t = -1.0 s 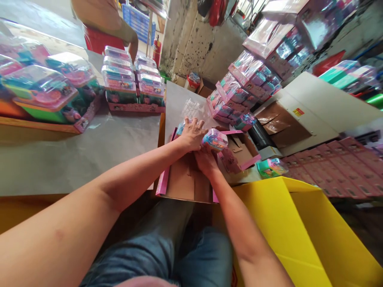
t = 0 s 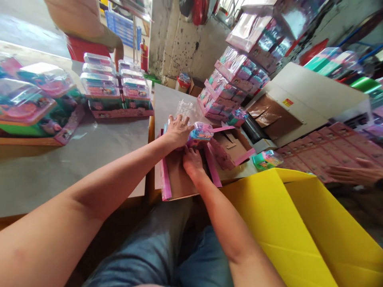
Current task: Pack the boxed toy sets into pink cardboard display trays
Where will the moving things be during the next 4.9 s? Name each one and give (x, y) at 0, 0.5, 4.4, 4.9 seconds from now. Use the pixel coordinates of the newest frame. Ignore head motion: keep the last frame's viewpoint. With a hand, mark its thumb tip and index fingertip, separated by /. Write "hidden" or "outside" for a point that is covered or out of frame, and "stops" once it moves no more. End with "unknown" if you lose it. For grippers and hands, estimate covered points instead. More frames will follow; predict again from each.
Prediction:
left hand: (188, 139)/(192, 129) (194, 140)/(197, 120) unknown

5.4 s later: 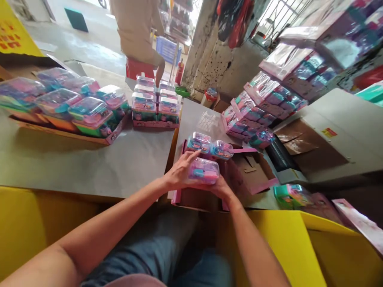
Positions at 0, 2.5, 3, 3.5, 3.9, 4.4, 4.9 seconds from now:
pink toy box with clear lid: (203, 173) hidden (194, 163) stops
pink toy box with clear lid: hidden hidden hidden (264, 196) (237, 180) (228, 171) (222, 173)
left hand: (200, 179)/(200, 151) outside unknown

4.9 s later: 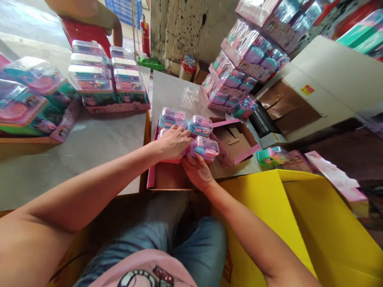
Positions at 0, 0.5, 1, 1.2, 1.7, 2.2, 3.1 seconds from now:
left hand: (183, 151)/(191, 142) (185, 149)/(197, 136) (184, 148)/(196, 137) (183, 149)/(195, 138) (184, 150)/(199, 130) (201, 156)/(219, 130) (204, 156)/(213, 131)
right hand: (186, 168)/(179, 162) (192, 171)/(181, 164) (199, 155)/(201, 134) (202, 152)/(200, 133) (199, 153)/(198, 130) (203, 166)/(206, 163) (209, 165)/(210, 158)

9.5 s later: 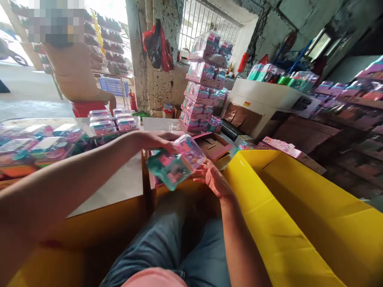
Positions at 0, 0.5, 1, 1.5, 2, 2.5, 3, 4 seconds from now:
green toy box with clear lid: (177, 162) (209, 158) (196, 158) (190, 158) (188, 160) (184, 161) (185, 162) (188, 163)
left hand: (182, 151)/(186, 149) (208, 158)/(212, 143) (193, 165)/(193, 149) (179, 168)/(179, 152) (176, 168)/(179, 154) (175, 168)/(179, 151) (173, 169)/(177, 152) (170, 145)/(166, 133)
right hand: (210, 165)/(200, 159) (210, 166)/(212, 158) (202, 164)/(204, 152) (186, 166)/(186, 155) (184, 166)/(184, 159) (182, 163)/(182, 148) (184, 167)/(181, 153) (184, 144)/(189, 137)

